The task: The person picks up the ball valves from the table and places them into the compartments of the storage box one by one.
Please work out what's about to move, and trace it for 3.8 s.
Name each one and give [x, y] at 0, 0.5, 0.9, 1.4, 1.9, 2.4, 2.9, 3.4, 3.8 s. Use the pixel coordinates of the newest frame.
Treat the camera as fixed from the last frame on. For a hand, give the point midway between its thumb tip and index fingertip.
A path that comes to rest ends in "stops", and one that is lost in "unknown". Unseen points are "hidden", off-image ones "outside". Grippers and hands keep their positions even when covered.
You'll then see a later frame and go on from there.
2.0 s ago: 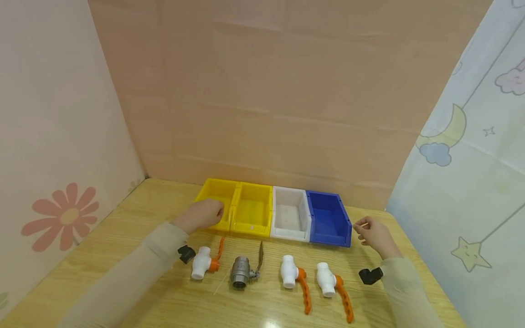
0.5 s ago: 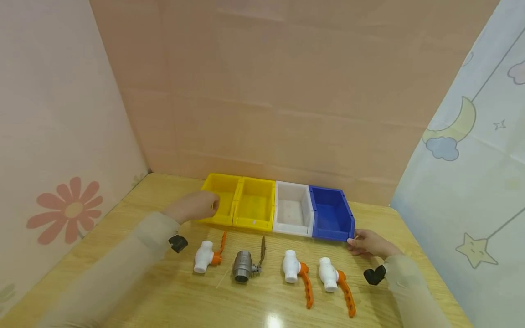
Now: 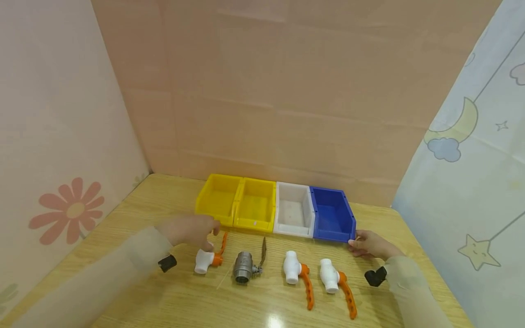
small white ball valve with orange handle: [208, 259] [209, 259] [209, 260] [209, 260] [209, 260] [208, 260] [204, 253] [207, 219] [216, 190]
left hand: [216, 248] [218, 260] [215, 266] [215, 267] [215, 267] [215, 268] [213, 261] [213, 223] [221, 195]

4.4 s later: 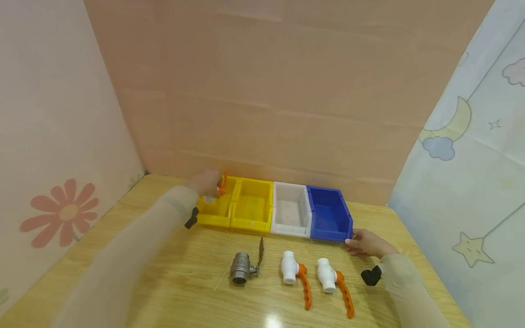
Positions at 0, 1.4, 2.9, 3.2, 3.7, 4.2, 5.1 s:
small white ball valve with orange handle: [214, 190] [218, 207] stops
left hand: [221, 196] [226, 210] [227, 211] [228, 211] [232, 198] [245, 191] [256, 266]

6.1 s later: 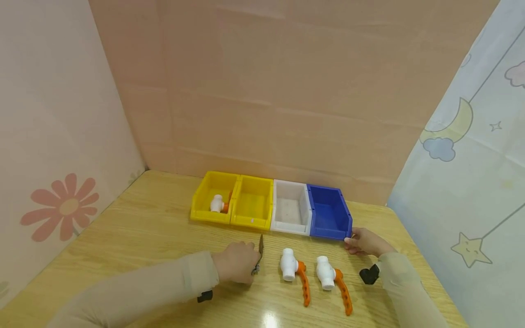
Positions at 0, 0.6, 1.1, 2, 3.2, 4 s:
steel ball valve: [248, 266] [248, 266] [245, 266] [239, 236] [249, 198] [253, 202]
left hand: [254, 277] [253, 275] [250, 277] [245, 243] [255, 203] [260, 207]

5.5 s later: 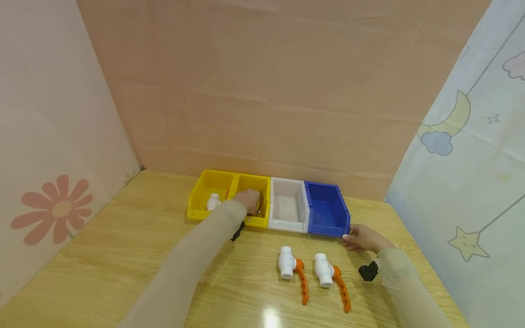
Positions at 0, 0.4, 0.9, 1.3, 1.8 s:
left hand: [258, 214] [257, 214] [256, 213] [256, 214] [263, 194]

